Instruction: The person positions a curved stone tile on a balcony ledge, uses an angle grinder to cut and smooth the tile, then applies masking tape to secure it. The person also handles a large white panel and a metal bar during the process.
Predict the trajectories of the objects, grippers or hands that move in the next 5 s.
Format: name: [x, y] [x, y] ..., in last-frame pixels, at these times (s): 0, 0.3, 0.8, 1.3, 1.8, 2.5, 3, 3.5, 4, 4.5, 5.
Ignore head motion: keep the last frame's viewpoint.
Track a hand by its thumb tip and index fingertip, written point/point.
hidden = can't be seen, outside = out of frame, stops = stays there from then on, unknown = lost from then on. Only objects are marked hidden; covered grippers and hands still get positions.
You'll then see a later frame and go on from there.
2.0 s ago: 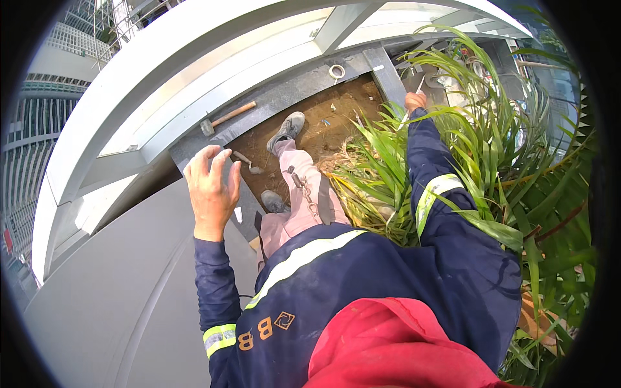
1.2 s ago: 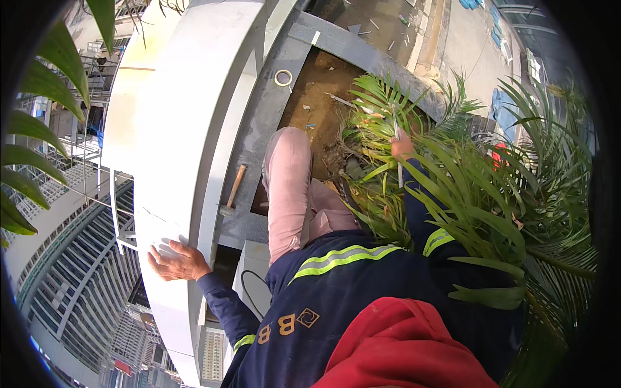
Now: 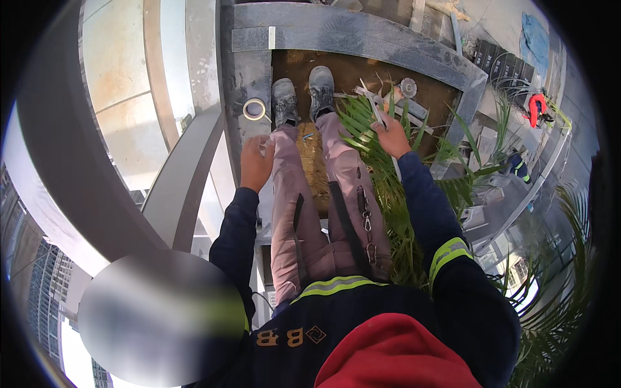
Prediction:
thin tapered stone strip: [381, 121] [353, 119] [326, 142] [320, 151] [318, 154] [317, 151] [316, 151] stops
piece of masking tape: [272, 38] [272, 38] [272, 38] [272, 38] [274, 40] [267, 43] [268, 46] [269, 41] [266, 47] [266, 43] [265, 55]
left hand: [271, 148]/[267, 142] [270, 102]/[267, 101] [265, 33]/[262, 28] [261, 32]/[258, 29] [266, 51]/[264, 48] [267, 33]/[265, 30] [265, 32]/[263, 30] [265, 32]/[263, 29] [265, 33]/[261, 30] [262, 34]/[259, 31] [263, 53]/[264, 56]
right hand: [376, 125]/[375, 111] [348, 119]/[348, 110] [322, 128]/[316, 127] [313, 139]/[308, 139] [312, 142]/[307, 144] [312, 144]/[307, 147] [309, 143]/[304, 146] stops

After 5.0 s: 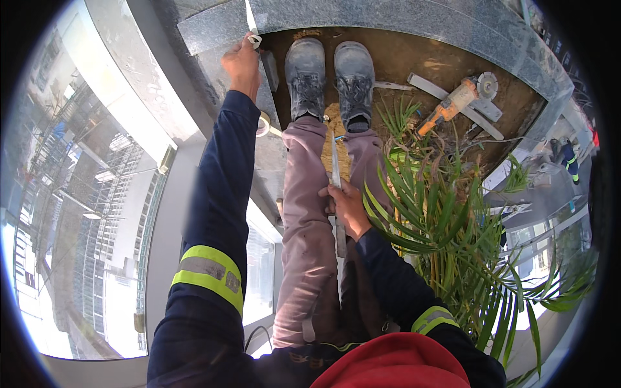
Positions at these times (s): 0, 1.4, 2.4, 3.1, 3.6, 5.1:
thin tapered stone strip: [338, 199] [396, 149] [414, 61] [500, 105] hidden [454, 94]
piece of masking tape: [253, 37] [378, 148] [402, 60] [426, 54] stops
orange angle grinder: [459, 100] [459, 100] [459, 100] [459, 100] [464, 100] [390, 75]
left hand: [247, 36]/[251, 38] [362, 173]/[376, 160] [377, 39]/[377, 41] [376, 71]/[373, 68] [374, 70]/[371, 68] [336, 66]/[334, 66]
right hand: [330, 186]/[323, 181] [382, 150]/[367, 149] [408, 66]/[411, 63] [478, 90]/[485, 97] [446, 80]/[459, 84] [452, 91]/[466, 90]

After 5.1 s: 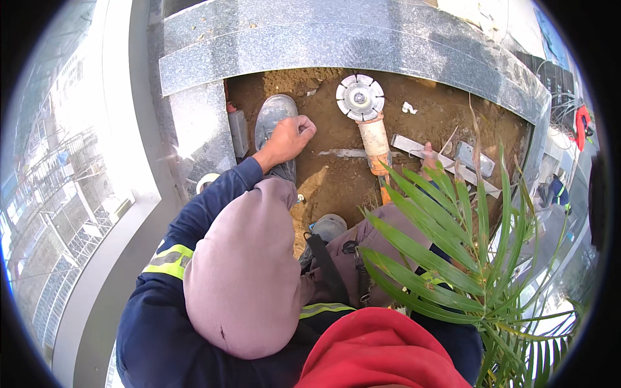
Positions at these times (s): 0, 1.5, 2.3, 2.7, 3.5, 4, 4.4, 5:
thin tapered stone strip: [442, 150] [402, 121] [265, 139] [267, 112] [232, 126] [285, 88] [292, 80] [285, 86]
long aluminium bar: [446, 165] [391, 34] [178, 113] [222, 101] [221, 97] [219, 84] [184, 95] [195, 91]
roll of masking tape: [208, 183] [208, 183] [208, 183] [208, 183] [207, 226] hidden hidden hidden
left hand: [311, 130]/[309, 131] [311, 137]/[312, 123] [146, 50]/[141, 42] [209, 41]/[202, 38] [207, 219]/[207, 205] [230, 90]/[199, 74] [199, 103]/[170, 92] [205, 106]/[183, 104]
right hand: [440, 147]/[454, 142] [339, 126]/[368, 84] [266, 148]/[259, 113] [258, 135]/[270, 105] [230, 150]/[241, 137] [265, 101]/[278, 95] [267, 90]/[279, 77] [273, 108]/[284, 101]

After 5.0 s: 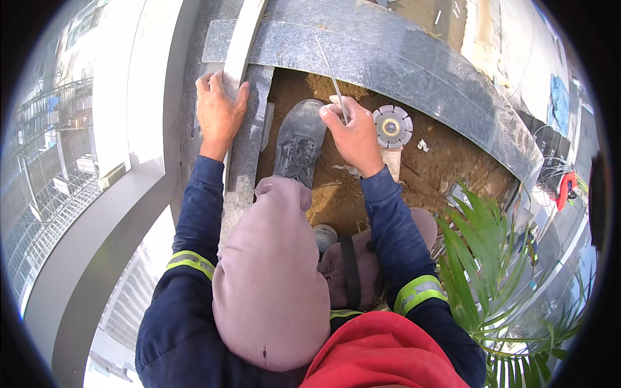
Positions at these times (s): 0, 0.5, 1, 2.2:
thin tapered stone strip: [339, 95] [333, 72] [328, 57] [328, 55]
long aluminium bar: [236, 66] [251, 68] [251, 72] [255, 62]
left hand: [244, 85]/[219, 74] [262, 82]/[236, 75] [259, 84]/[237, 74] [267, 68]/[239, 57]
right hand: [322, 112]/[330, 108] [326, 90]/[347, 58] [317, 72]/[321, 29] [316, 72]/[330, 27]

